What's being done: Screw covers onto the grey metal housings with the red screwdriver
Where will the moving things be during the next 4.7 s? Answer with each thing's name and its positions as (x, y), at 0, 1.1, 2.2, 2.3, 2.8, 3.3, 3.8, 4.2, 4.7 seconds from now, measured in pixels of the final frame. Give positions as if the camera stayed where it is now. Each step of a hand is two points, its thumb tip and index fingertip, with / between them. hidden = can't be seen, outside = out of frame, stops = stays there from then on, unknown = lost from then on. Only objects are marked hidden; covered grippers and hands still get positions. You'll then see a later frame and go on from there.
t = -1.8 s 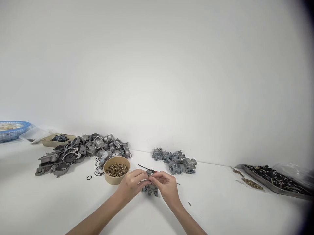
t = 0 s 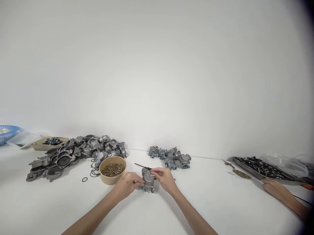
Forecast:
red-handled screwdriver: (147, 168) (147, 168) (147, 168) (147, 168) (147, 168) (147, 168) (149, 169) (151, 168) (164, 158)
left hand: (143, 182)/(146, 183) (142, 184)/(145, 184) (140, 181)/(143, 181) (140, 180)/(143, 181) (141, 179)/(144, 169) (150, 189)/(150, 172) (150, 190)/(148, 175) (146, 192)/(149, 176) (148, 193)/(148, 176)
right hand: (151, 171)/(149, 172) (153, 173)/(152, 174) (154, 178)/(155, 180) (154, 178)/(154, 179) (154, 180)/(154, 182) (158, 171)/(155, 169) (155, 172)/(153, 172) (157, 171)/(155, 168) (169, 159)/(170, 155)

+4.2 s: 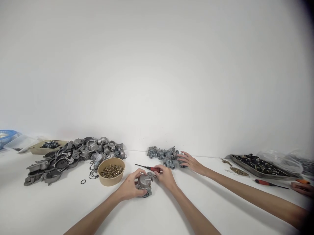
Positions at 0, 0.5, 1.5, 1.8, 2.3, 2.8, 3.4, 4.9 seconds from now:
red-handled screwdriver: (150, 168) (162, 157) (165, 168) (165, 168) (150, 163) stops
right hand: (156, 171)/(154, 169) (167, 159)/(168, 155) (173, 158)/(172, 152) (173, 158)/(172, 151) (151, 157)/(147, 151) (155, 156)/(149, 149) (154, 154)/(152, 150) (155, 155)/(152, 150)

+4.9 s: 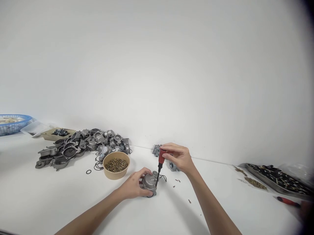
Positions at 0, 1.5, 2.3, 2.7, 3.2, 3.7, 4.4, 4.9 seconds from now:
left hand: (152, 195)/(152, 177) (151, 196)/(151, 176) (152, 196)/(151, 177) (152, 195)/(152, 176) (152, 195)/(152, 176) (152, 195)/(151, 176) (152, 194)/(151, 176) (146, 197)/(148, 176)

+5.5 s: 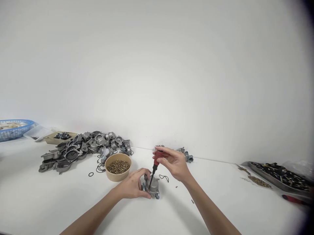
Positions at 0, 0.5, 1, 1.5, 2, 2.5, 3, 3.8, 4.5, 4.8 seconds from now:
right hand: (158, 159)/(156, 149) (157, 160)/(154, 150) (158, 161)/(153, 152) (155, 163)/(150, 152) (156, 163)/(150, 152) (157, 167)/(150, 154) (156, 165)/(150, 154) (156, 168)/(151, 161) (155, 165)/(151, 157) (155, 165)/(151, 155)

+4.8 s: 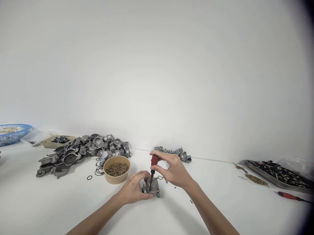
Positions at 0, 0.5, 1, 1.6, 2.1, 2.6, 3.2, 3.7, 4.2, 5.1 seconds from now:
grey metal housing with cover: (152, 187) (152, 188) (151, 188) (151, 188) (151, 188) (151, 188) (151, 186) (153, 188) (153, 187) (194, 165)
red-handled screwdriver: (153, 171) (153, 172) (154, 173) (154, 172) (174, 152) (154, 170) (157, 168) (149, 168) stops
right hand: (153, 166)/(149, 157) (155, 167)/(150, 160) (158, 167)/(151, 156) (158, 165)/(152, 158) (176, 148)/(175, 139) (156, 171)/(150, 168) (148, 176)/(144, 172) (158, 170)/(152, 165) (153, 193)/(150, 179) (194, 164)/(194, 158)

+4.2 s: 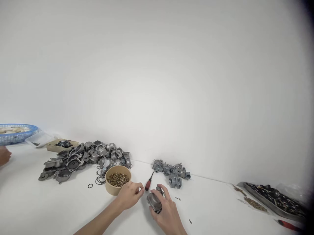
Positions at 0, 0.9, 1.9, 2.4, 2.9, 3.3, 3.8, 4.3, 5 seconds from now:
grey metal housing with cover: (156, 200) (194, 183) stops
black rubber gasket: (162, 194) (162, 194) (162, 194) (162, 194) (162, 194) (150, 191) (146, 198) (145, 200) (146, 202)
left hand: (144, 188)/(143, 193) (141, 209)/(145, 207) (140, 204)/(145, 207) (139, 201)/(145, 207) (139, 203)/(144, 205) (146, 196)/(147, 189) (146, 191)/(146, 195) (149, 192)/(149, 198) (149, 196)/(151, 198)
right hand: (154, 208)/(151, 193) (194, 182)/(194, 176) (191, 181)/(193, 175) (192, 181)/(197, 175) (163, 192)/(161, 189) (150, 191)/(150, 192) (147, 195)/(145, 196) (146, 198)/(147, 199) (147, 196)/(146, 198)

